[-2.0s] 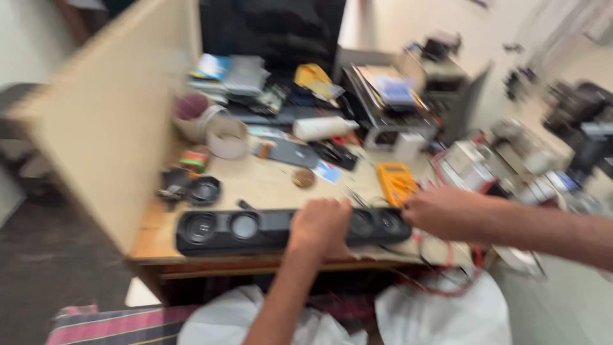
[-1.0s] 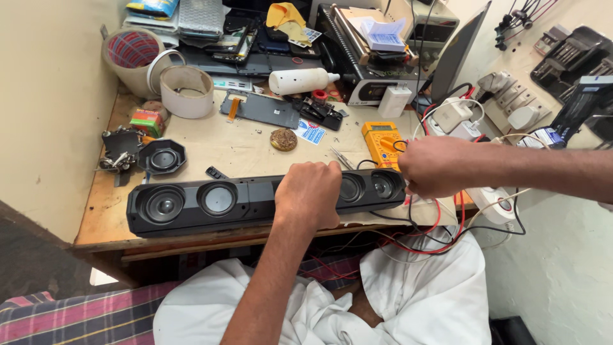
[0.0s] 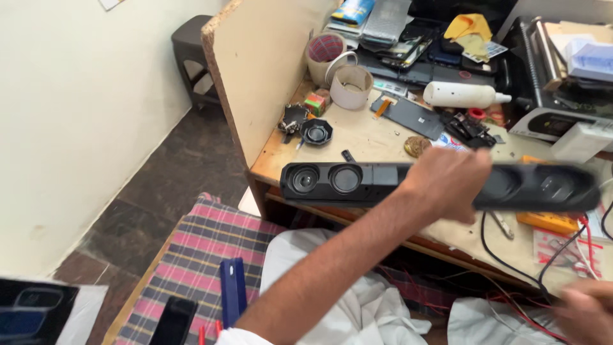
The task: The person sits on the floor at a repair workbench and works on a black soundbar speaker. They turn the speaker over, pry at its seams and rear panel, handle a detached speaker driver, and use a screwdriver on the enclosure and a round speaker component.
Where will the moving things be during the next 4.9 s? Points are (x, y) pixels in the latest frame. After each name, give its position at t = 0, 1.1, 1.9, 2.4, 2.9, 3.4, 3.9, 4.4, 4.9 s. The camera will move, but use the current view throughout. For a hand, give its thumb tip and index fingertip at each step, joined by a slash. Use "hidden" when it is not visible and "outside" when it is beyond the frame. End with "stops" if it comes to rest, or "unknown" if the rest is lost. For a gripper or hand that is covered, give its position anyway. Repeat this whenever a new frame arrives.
black soundbar speaker: (431, 186) (431, 215) outside (553, 323) (544, 329) (513, 315) (492, 298) (477, 282) (448, 277)
small green screwdriver: hidden outside outside outside outside (609, 289) (593, 246) outside (518, 255)
left hand: (465, 212)/(466, 173) (380, 138)/(381, 137) outside/(545, 302) outside/(514, 275) outside/(508, 270) (580, 330)/(522, 254) (562, 316)/(513, 242) (537, 289)/(500, 229) (475, 299)/(457, 213)

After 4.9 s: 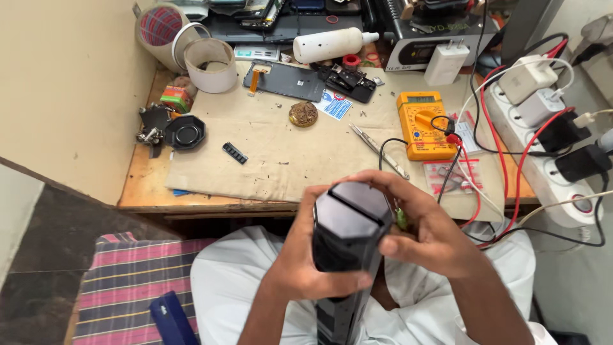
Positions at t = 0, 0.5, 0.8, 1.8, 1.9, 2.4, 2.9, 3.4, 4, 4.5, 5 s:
black soundbar speaker: (345, 264) (367, 259) (375, 262) (293, 282) (265, 292) (239, 329) (255, 315) (250, 327) outside outside outside
small green screwdriver: (400, 218) hidden hidden hidden hidden hidden hidden (296, 306) hidden hidden hidden
left hand: (370, 279)/(343, 188) (396, 250)/(375, 206) (404, 253)/(382, 215) (235, 184)/(257, 198) (174, 206)/(207, 215) (104, 287)/(147, 286) (149, 256)/(171, 270) (133, 282)/(160, 283) outside outside outside
right hand: (390, 245)/(364, 182) (414, 233)/(358, 174) (427, 234)/(363, 179) (325, 276)/(291, 258) (285, 344)/(282, 280) outside/(265, 323) (265, 344)/(273, 320) (282, 333)/(268, 311) outside/(260, 344) outside/(259, 339) outside/(255, 333)

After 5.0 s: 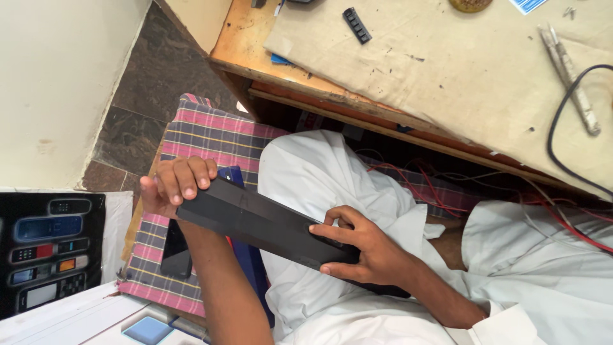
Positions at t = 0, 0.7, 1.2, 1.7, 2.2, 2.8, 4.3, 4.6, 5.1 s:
black soundbar speaker: (302, 240) (317, 220) (322, 243) (417, 158) (537, 144) (506, 134) (324, 73) (296, 58) (281, 91)
left hand: (140, 177)/(176, 201) (178, 146)/(209, 148) (129, 147)/(186, 150) (452, 237)/(387, 145) outside/(572, 98) (397, 202)/(387, 83) (96, 87)/(103, 72) outside (34, 127)/(61, 110)
right hand: (323, 274)/(311, 231) (347, 247)/(343, 196) (349, 247)/(328, 218) (446, 201)/(403, 167) (551, 175)/(465, 135) (603, 154)/(492, 109) outside outside outside

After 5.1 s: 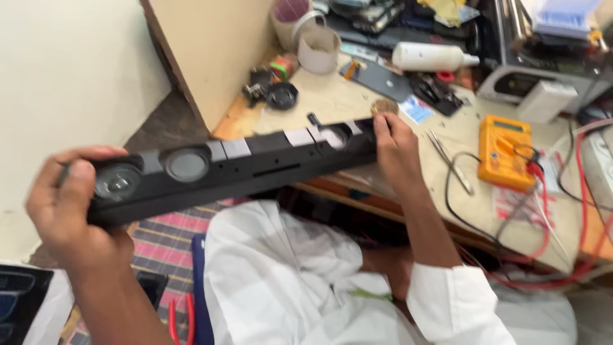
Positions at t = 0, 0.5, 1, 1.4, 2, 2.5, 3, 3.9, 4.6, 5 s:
black soundbar speaker: (261, 163) (266, 175) (272, 176) (283, 167) (334, 163) (362, 158) (380, 136) (388, 120) (379, 123) (378, 122)
left hand: (87, 165)/(106, 158) (122, 198)/(146, 187) (133, 194)/(160, 190) (150, 178)/(164, 175) (249, 203)/(231, 190) (281, 194)/(256, 174) (301, 169)/(283, 138) (422, 126)/(428, 79) (420, 122)/(424, 82) (420, 122)/(423, 83)
right hand: (379, 117)/(376, 118) (384, 114)/(377, 105) (386, 104)/(374, 103) (388, 96)/(385, 91) (420, 91)/(424, 88) (473, 105)/(480, 94) (507, 92)/(521, 66) (504, 107)/(528, 81) (379, 162)/(398, 140) (388, 157)/(397, 141)

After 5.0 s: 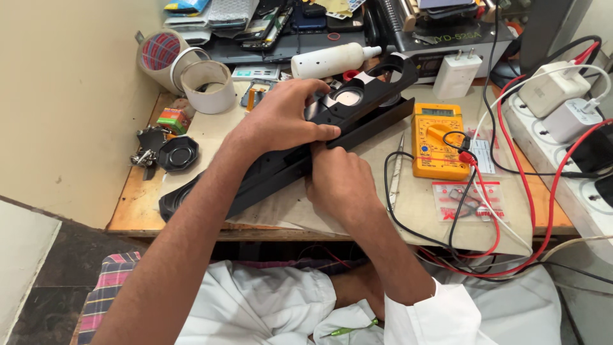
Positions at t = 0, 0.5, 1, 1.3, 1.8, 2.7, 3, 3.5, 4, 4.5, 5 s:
black soundbar speaker: (295, 146) (293, 143) (291, 149) (291, 152) (288, 147) (287, 155) (287, 157) (283, 163) (288, 148) (288, 155) (288, 155)
left hand: (335, 135)/(327, 90) (329, 133)/(318, 91) (328, 139)/(318, 93) (330, 146)/(321, 95) (324, 138)/(313, 95) (325, 147)/(317, 96) (326, 148)/(317, 97) (321, 149)/(313, 98) (318, 140)/(308, 97) (321, 145)/(310, 99) (320, 146)/(310, 99)
right hand: (319, 178)/(324, 156) (312, 182)/(317, 157) (307, 192)/(319, 157) (316, 191)/(318, 163) (321, 204)/(293, 155) (309, 196)/(300, 166) (305, 194)/(292, 165) (304, 202)/(288, 172) (279, 187)/(289, 160) (306, 204)/(283, 165) (296, 201)/(296, 172)

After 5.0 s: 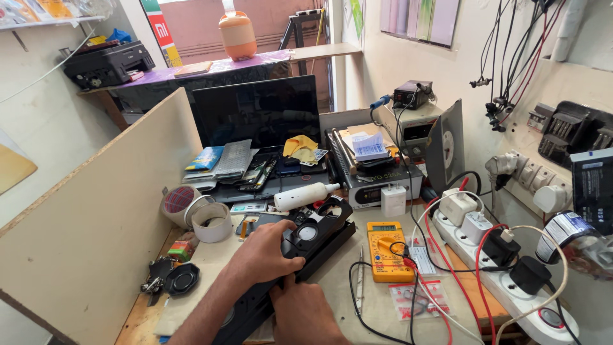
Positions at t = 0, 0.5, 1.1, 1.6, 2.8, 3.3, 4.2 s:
black soundbar speaker: (275, 273) (271, 282) (270, 286) (269, 284) (267, 287) (268, 287) (273, 286)
left hand: (299, 263)/(290, 226) (300, 262)/(293, 226) (301, 271)/(292, 230) (295, 272)/(288, 234) (294, 276)/(290, 238) stops
right hand: (283, 318)/(283, 289) (284, 320)/(283, 288) (290, 321)/(280, 297) (328, 311)/(319, 294) (277, 335)/(260, 321) (278, 334)/(262, 321) (304, 314)/(298, 297)

